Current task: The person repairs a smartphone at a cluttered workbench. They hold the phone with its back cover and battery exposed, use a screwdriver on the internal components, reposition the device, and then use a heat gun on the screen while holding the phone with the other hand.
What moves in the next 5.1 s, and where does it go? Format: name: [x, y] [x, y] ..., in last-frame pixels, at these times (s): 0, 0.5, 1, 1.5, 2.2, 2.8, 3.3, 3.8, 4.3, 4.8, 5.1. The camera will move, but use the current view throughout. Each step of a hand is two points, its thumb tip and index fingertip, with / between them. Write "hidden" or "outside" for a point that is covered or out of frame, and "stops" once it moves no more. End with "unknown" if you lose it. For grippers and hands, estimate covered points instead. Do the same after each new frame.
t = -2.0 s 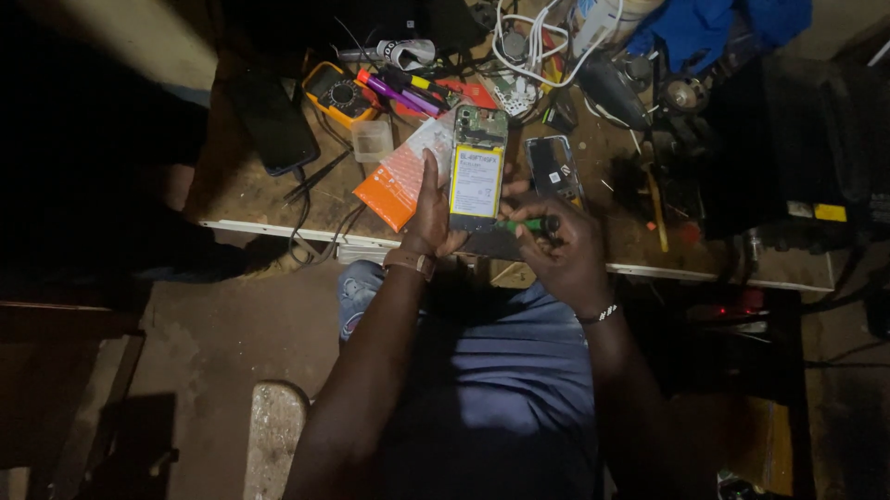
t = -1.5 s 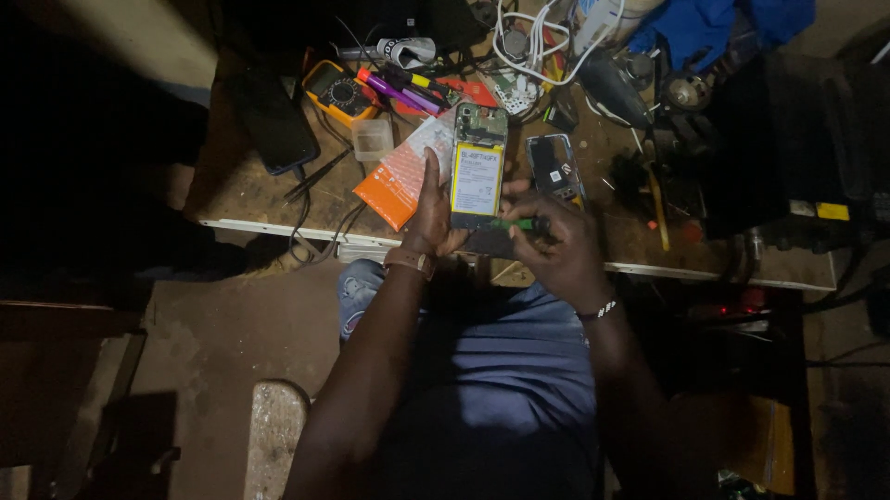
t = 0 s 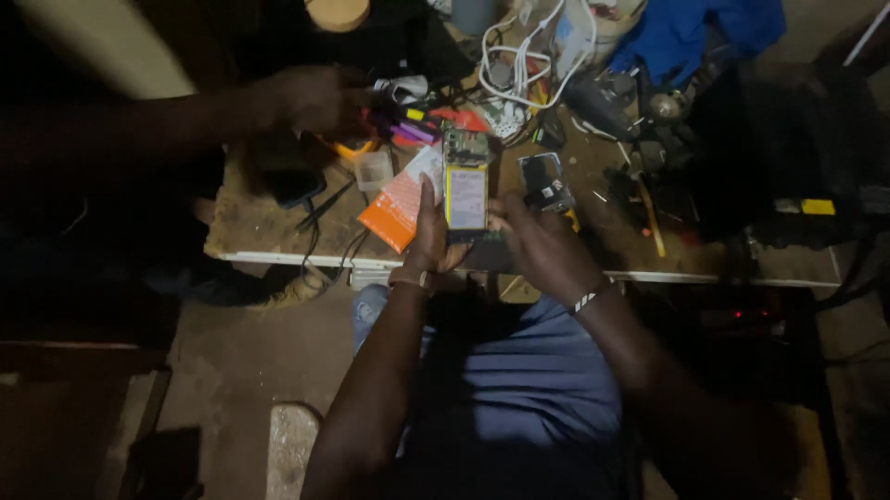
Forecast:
green-handled screwdriver: [496, 236] [496, 229] hidden hidden [510, 228] [560, 221] [591, 217] [581, 216] [572, 219] [589, 210] [580, 217]
left hand: [423, 171]/[485, 180] [422, 171]/[472, 177] [445, 156]/[484, 176] [435, 167]/[484, 176] [432, 168]/[478, 177] [430, 169]/[482, 176] stops
right hand: [497, 225]/[491, 207] [490, 236]/[481, 197] [492, 231]/[480, 197] [488, 221]/[493, 200] [497, 225]/[492, 193] [609, 198]/[630, 195] [573, 219]/[582, 225] [567, 218]/[579, 226] [556, 225]/[562, 221] [576, 210]/[581, 218] [564, 219]/[566, 223]

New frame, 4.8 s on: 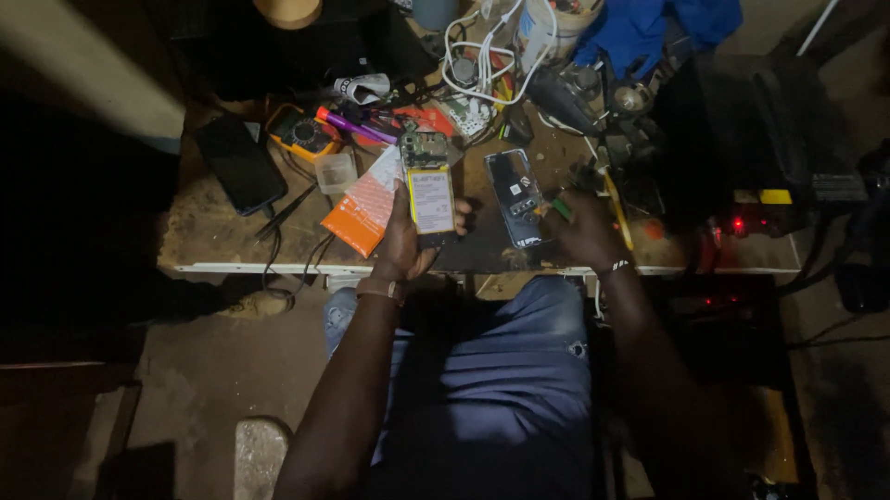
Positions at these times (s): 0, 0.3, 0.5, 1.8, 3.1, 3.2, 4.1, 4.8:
green-handled screwdriver: [560, 208] [551, 216] [556, 214] [536, 217] [551, 217] [553, 219] [491, 246] [491, 244]
right hand: [548, 209]/[553, 217] [535, 219]/[538, 222] [541, 212]/[540, 222] [528, 228]/[533, 222] [563, 203]/[561, 227] [567, 199]/[568, 221] [484, 249]/[491, 240] [485, 248]/[495, 241]

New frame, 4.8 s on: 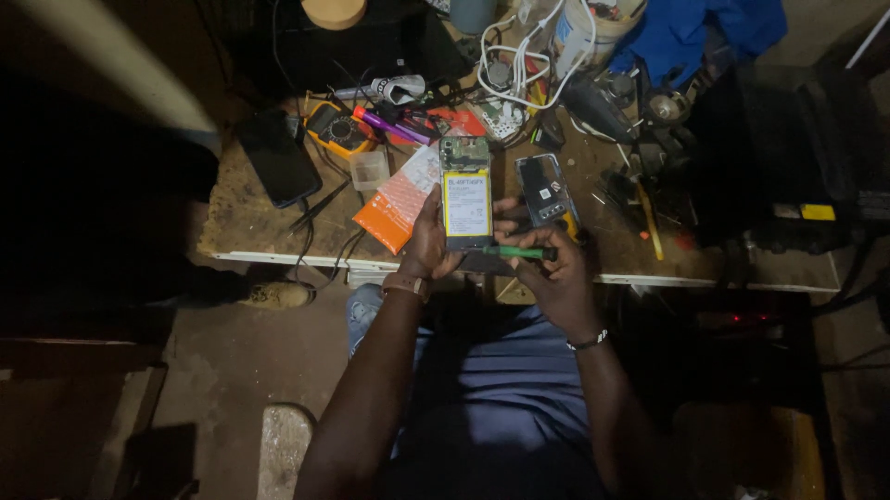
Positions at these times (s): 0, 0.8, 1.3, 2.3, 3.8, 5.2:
green-handled screwdriver: [519, 251] [520, 255] [520, 255] [517, 267] [575, 217] [545, 215]
left hand: [440, 183]/[491, 184] [440, 187]/[490, 189] [438, 184]/[490, 187] [436, 185]/[489, 187] [476, 223]/[502, 198] [473, 210]/[501, 202]
right hand: [512, 256]/[523, 249] [511, 258]/[521, 252] [519, 258]/[524, 254] [516, 271]/[518, 280] [567, 212]/[571, 209] [543, 214]/[548, 213]

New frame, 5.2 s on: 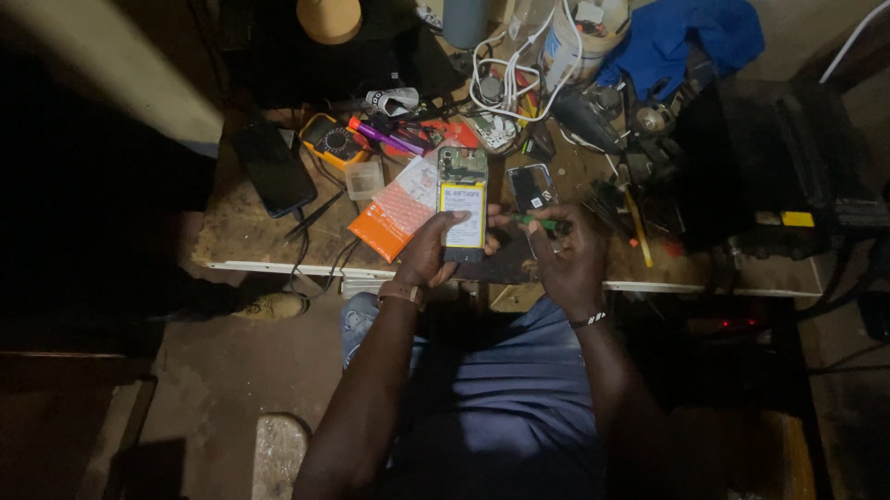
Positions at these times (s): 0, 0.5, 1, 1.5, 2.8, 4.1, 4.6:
green-handled screwdriver: [538, 222] [539, 222] [522, 239] [494, 262] [474, 269] [483, 256] [522, 250]
left hand: [467, 217]/[495, 210] [467, 218]/[495, 210] [445, 199]/[489, 193] [434, 193]/[490, 191] [432, 193]/[473, 192] [412, 193]/[454, 188] [413, 193]/[455, 193]
right hand: [536, 222]/[541, 220] [536, 223]/[541, 222] [521, 239]/[528, 233] [490, 260]/[494, 254] [467, 266]/[454, 233] [470, 262]/[464, 214] [460, 256]/[460, 222]

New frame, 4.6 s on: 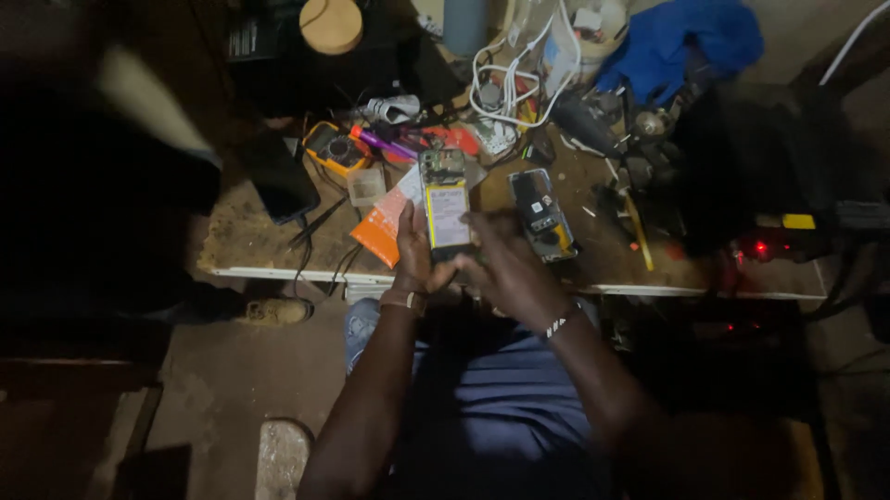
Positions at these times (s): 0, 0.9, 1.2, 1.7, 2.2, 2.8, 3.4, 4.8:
opened smartphone with yellow-edged battery: [446, 204] [455, 203] [458, 204] [464, 207] [482, 271] [473, 357] [456, 353] [441, 170]
green-handled screwdriver: [519, 249] [579, 241] [576, 240] [620, 232] [617, 185] stops
left hand: [414, 194]/[456, 194] [418, 194]/[475, 199] [419, 194]/[478, 200] [427, 194]/[484, 205] [447, 285]/[488, 266] [429, 356]/[447, 369] [436, 363]/[467, 353] [450, 173]/[463, 175]
right hand: [460, 256]/[460, 222] [583, 243]/[577, 226] [579, 244]/[570, 228] [615, 247]/[604, 230] [586, 303]/[578, 291] [549, 369]/[540, 354] [533, 342]/[525, 323] [495, 368]/[483, 356]

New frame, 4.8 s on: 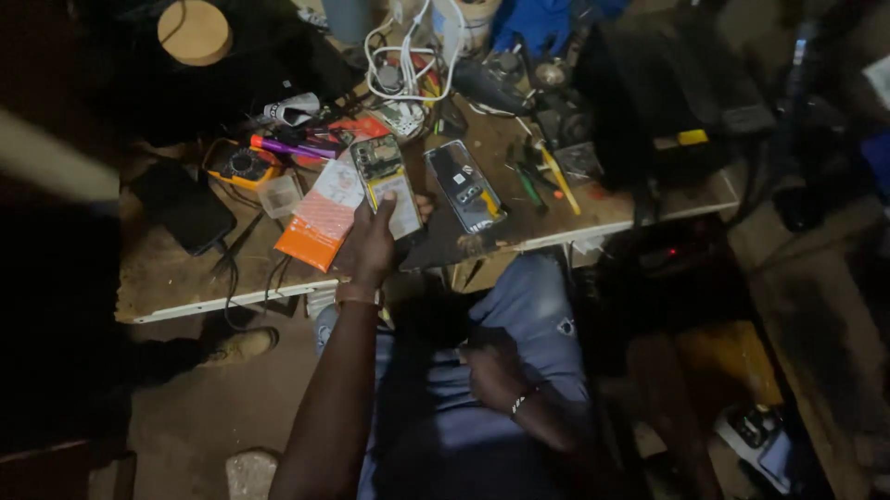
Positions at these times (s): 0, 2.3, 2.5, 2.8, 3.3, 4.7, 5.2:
opened smartphone with yellow-edged battery: [388, 190] [410, 205] [407, 203] [406, 207] [400, 202] [419, 221] [405, 215]
left hand: [396, 192]/[411, 191] [417, 202]/[433, 204] [414, 204]/[430, 203] [414, 205]/[429, 206] [402, 209]/[422, 208] [435, 227]/[435, 222] [410, 222]/[421, 217]

